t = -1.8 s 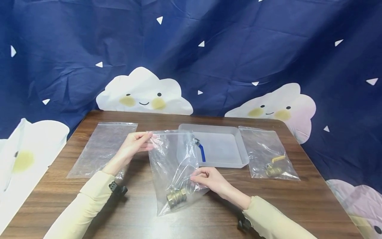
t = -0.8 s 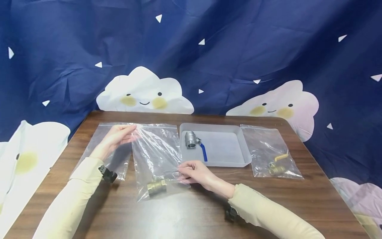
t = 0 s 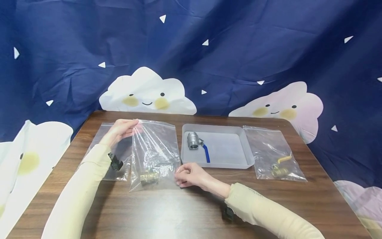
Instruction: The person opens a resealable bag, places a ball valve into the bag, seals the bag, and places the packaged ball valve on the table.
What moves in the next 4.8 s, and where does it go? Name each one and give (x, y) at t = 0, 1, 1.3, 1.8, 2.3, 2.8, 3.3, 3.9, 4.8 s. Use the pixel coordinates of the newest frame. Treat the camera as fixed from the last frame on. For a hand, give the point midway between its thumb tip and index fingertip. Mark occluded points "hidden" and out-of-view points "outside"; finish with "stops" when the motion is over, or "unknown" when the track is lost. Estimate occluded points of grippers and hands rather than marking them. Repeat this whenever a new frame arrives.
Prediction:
left hand: (144, 122) (149, 120) (145, 121) (133, 122) (117, 124) (111, 127) (105, 127) (102, 133) (103, 132)
right hand: (179, 176) (182, 176) (184, 177) (171, 171) (143, 168) (132, 165) (128, 169) (128, 170) (124, 170)

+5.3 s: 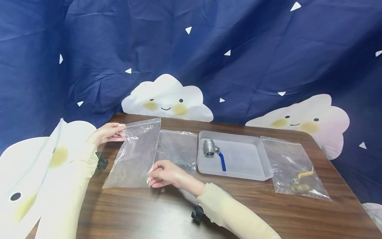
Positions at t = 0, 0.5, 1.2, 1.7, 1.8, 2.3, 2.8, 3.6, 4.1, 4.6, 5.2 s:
clear resealable bag: (135, 155) (152, 159) (175, 166) (188, 167) (190, 168) (199, 174) (201, 181) (202, 190) stops
left hand: (131, 129) (143, 127) (161, 128) (172, 130) (173, 130) (183, 134) (184, 140) (188, 149) (191, 149) (194, 150) (203, 153)
right hand: (154, 176) (175, 183) (203, 195) (217, 198) (219, 199) (225, 201) (229, 191) (235, 168) (227, 159) (226, 157) (224, 154)

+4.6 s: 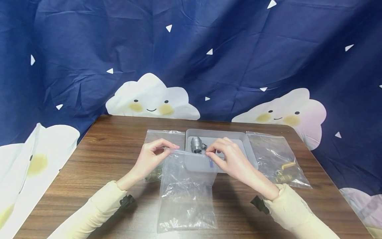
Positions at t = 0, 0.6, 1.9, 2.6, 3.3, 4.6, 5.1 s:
clear resealable bag: (187, 191) (187, 191) (186, 192) (186, 193) (187, 190) (196, 194) (200, 191)
left hand: (179, 149) (189, 152) (196, 152) (196, 155) (194, 151) (196, 152) (193, 150)
right hand: (211, 154) (209, 152) (202, 153) (202, 154) (204, 149) stops

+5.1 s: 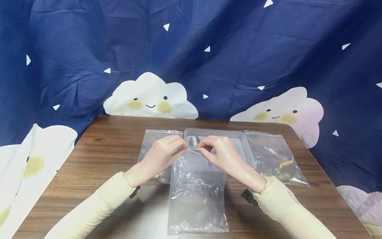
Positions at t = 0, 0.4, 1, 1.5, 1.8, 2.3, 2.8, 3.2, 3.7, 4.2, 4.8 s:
clear resealable bag: (198, 191) (202, 187) (199, 188) (197, 185) (198, 184) (198, 182) (199, 183) (200, 181) (202, 182) (203, 185) (202, 188)
left hand: (191, 149) (191, 153) (190, 153) (189, 155) (188, 155) (185, 156) (188, 157) (189, 152) (192, 154) (192, 157) (192, 160)
right hand: (201, 149) (205, 146) (208, 151) (211, 155) (216, 155) (218, 156) (213, 158) (213, 158) (212, 156) (216, 139) (214, 140)

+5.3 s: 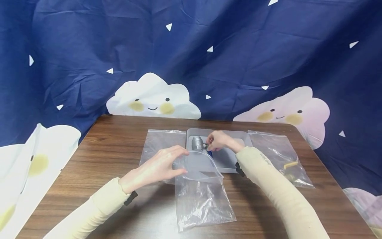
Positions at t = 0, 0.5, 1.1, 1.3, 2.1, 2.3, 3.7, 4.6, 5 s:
silver ball valve with blue handle: (200, 145) (200, 144) (198, 143) (197, 143) (199, 139) (200, 137) (199, 142) (199, 158) (199, 161)
right hand: (212, 147) (212, 148) (209, 145) (208, 144) (211, 140) (212, 138) (215, 145) (214, 157) (215, 158)

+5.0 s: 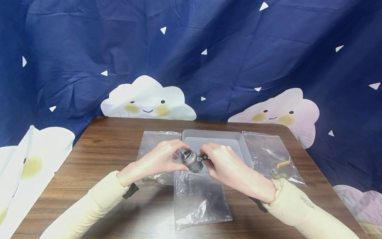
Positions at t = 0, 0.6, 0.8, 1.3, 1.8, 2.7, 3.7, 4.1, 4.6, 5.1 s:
clear resealable bag: (201, 190) (202, 189) (202, 191) (200, 190) (196, 192) (190, 184) (195, 180) (197, 171) (200, 166) (200, 165)
silver ball valve with blue handle: (194, 161) (194, 161) (193, 163) (193, 164) (189, 170) (192, 186) (193, 189) (193, 191) (196, 186) (196, 185)
left hand: (194, 160) (192, 162) (193, 162) (194, 162) (195, 161) (192, 160) (182, 153) (180, 148) (179, 145) (178, 141)
right hand: (210, 159) (209, 160) (209, 160) (206, 161) (205, 168) (204, 165) (228, 158) (231, 152) (237, 148) (238, 145)

